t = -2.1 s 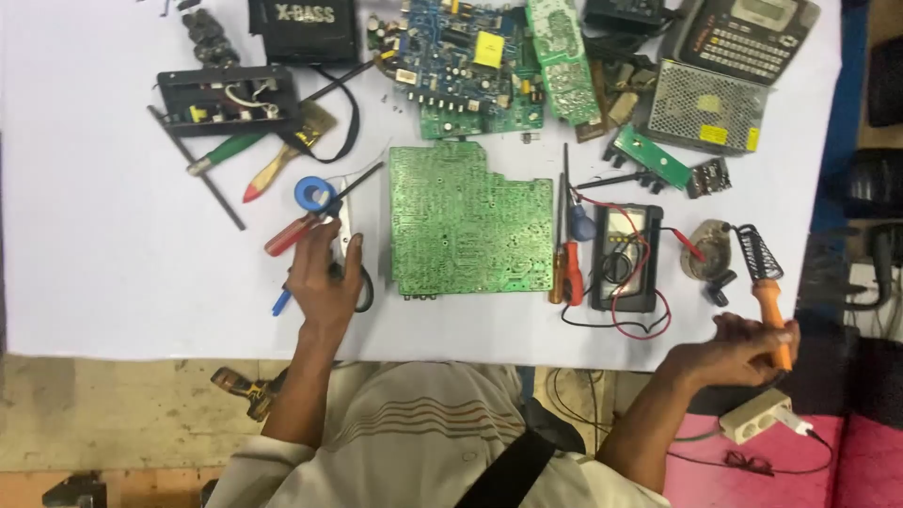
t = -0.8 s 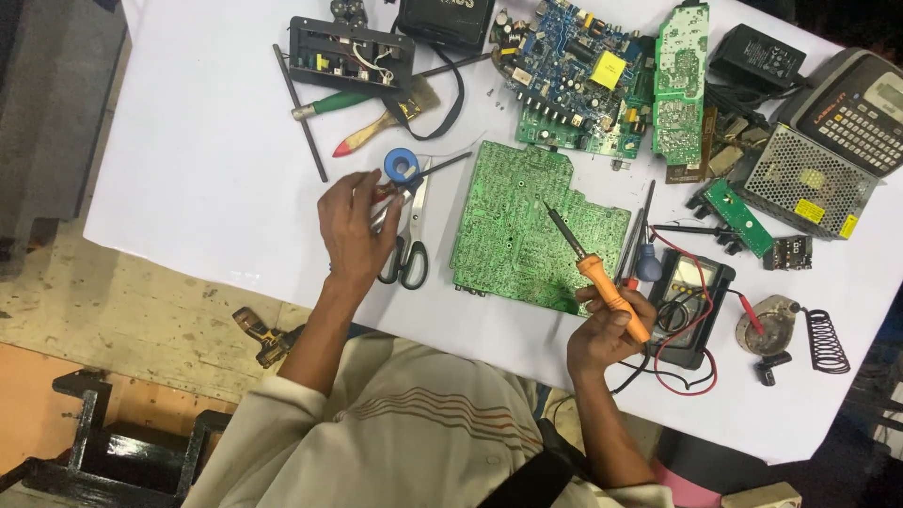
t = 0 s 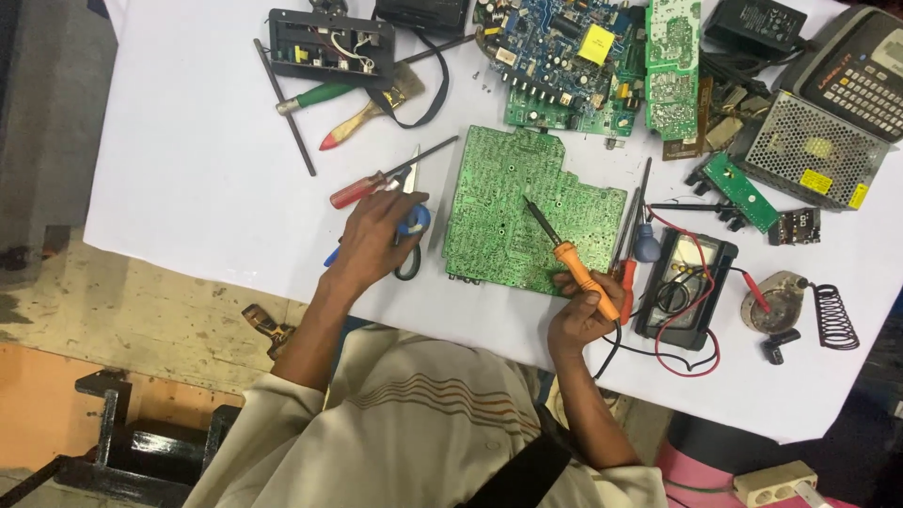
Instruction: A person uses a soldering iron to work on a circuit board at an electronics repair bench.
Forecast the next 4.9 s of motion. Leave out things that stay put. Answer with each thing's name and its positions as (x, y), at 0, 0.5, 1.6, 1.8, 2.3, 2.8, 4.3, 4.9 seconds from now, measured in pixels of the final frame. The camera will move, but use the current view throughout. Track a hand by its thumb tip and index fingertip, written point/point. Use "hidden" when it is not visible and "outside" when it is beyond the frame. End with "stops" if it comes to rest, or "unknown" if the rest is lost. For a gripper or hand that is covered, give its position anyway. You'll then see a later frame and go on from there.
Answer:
orange-handled soldering iron: (570, 258) (569, 258) (570, 256) (572, 256) (578, 260) (590, 230) (537, 210) (541, 211)
blue spool of solder wire: (415, 219) (392, 206) (433, 195) stops
left hand: (419, 232)/(426, 198) (441, 223)/(450, 204) (439, 209)/(461, 181) (479, 234)/(490, 208) (488, 218)/(489, 213) (495, 227)/(504, 221) (506, 242)/(515, 229) (508, 232)/(513, 224)
right hand: (596, 294)/(593, 273) (594, 294)/(591, 274) (594, 290)/(592, 271) (599, 293)/(595, 272) (601, 306)/(599, 282) (610, 281)/(607, 260) (518, 225)/(523, 228) (522, 227)/(531, 229)

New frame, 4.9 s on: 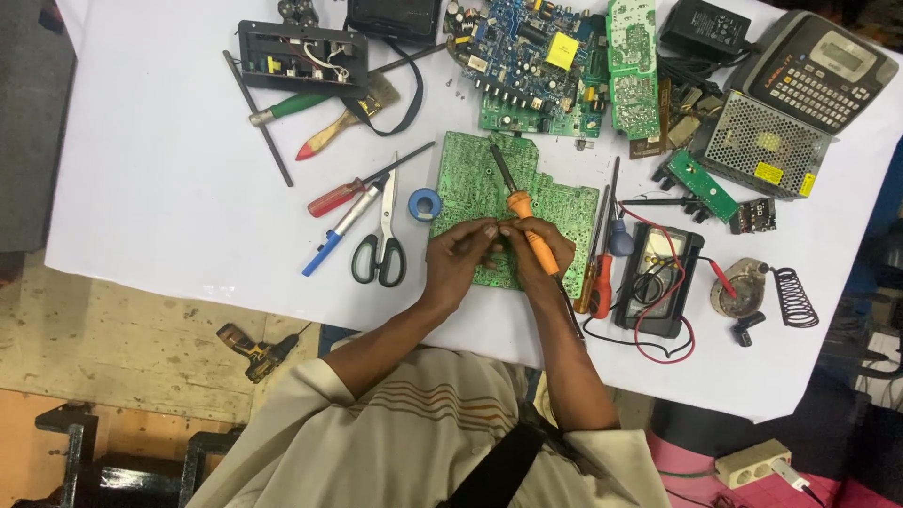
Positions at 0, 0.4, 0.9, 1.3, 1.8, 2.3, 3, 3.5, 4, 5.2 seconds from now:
orange-handled soldering iron: (522, 209) (567, 219) (558, 254) (555, 264) (550, 265) (546, 265) (546, 267) (545, 268) (554, 265) (543, 262)
left hand: (492, 230)/(496, 222) (481, 208)/(485, 203) (483, 208)/(487, 207) (486, 207)/(491, 206) (491, 209)/(495, 205) (490, 211)/(494, 203) (493, 213)/(494, 209) (494, 213)/(494, 212) (487, 208)/(488, 209) (487, 208)/(487, 208)
right hand: (505, 225)/(514, 226) (562, 243)/(571, 221) (568, 274)/(569, 254) (565, 282)/(565, 267) (567, 286)/(563, 271) (559, 287)/(558, 272) (554, 288)/(554, 271) (554, 290)/(554, 273) (565, 288)/(563, 270) (551, 280)/(551, 267)

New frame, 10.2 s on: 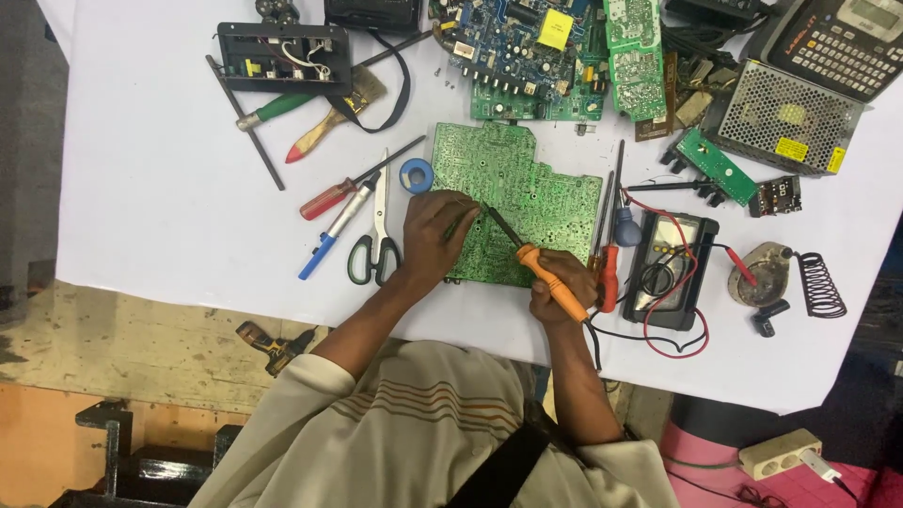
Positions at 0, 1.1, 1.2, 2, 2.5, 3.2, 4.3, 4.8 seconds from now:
orange-handled soldering iron: (533, 260) (537, 258) (537, 257) (530, 261) (528, 261) (527, 263) (562, 237) (509, 202)
right hand: (537, 280)/(539, 262) (542, 278)/(545, 261) (541, 278)/(545, 261) (533, 282)/(536, 264) (532, 283)/(535, 263) (532, 283)/(534, 263) (554, 266)/(565, 235) (480, 217)/(487, 209)

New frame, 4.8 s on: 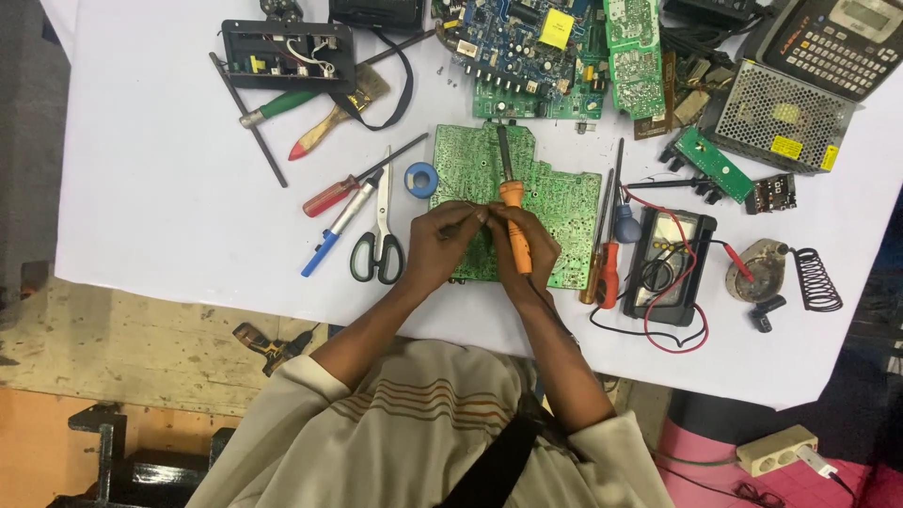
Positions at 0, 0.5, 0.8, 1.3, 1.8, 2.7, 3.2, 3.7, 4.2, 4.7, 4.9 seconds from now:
orange-handled soldering iron: (512, 199) (504, 198) (499, 199) (499, 199) (497, 200) (538, 242) (534, 260) stops
right hand: (483, 214)/(491, 206) (485, 212)/(485, 207) (483, 209)/(480, 206) (486, 210)/(480, 208) (484, 212)/(477, 210) (538, 257)/(550, 246) (543, 273)/(546, 265) (540, 278)/(542, 266) stops

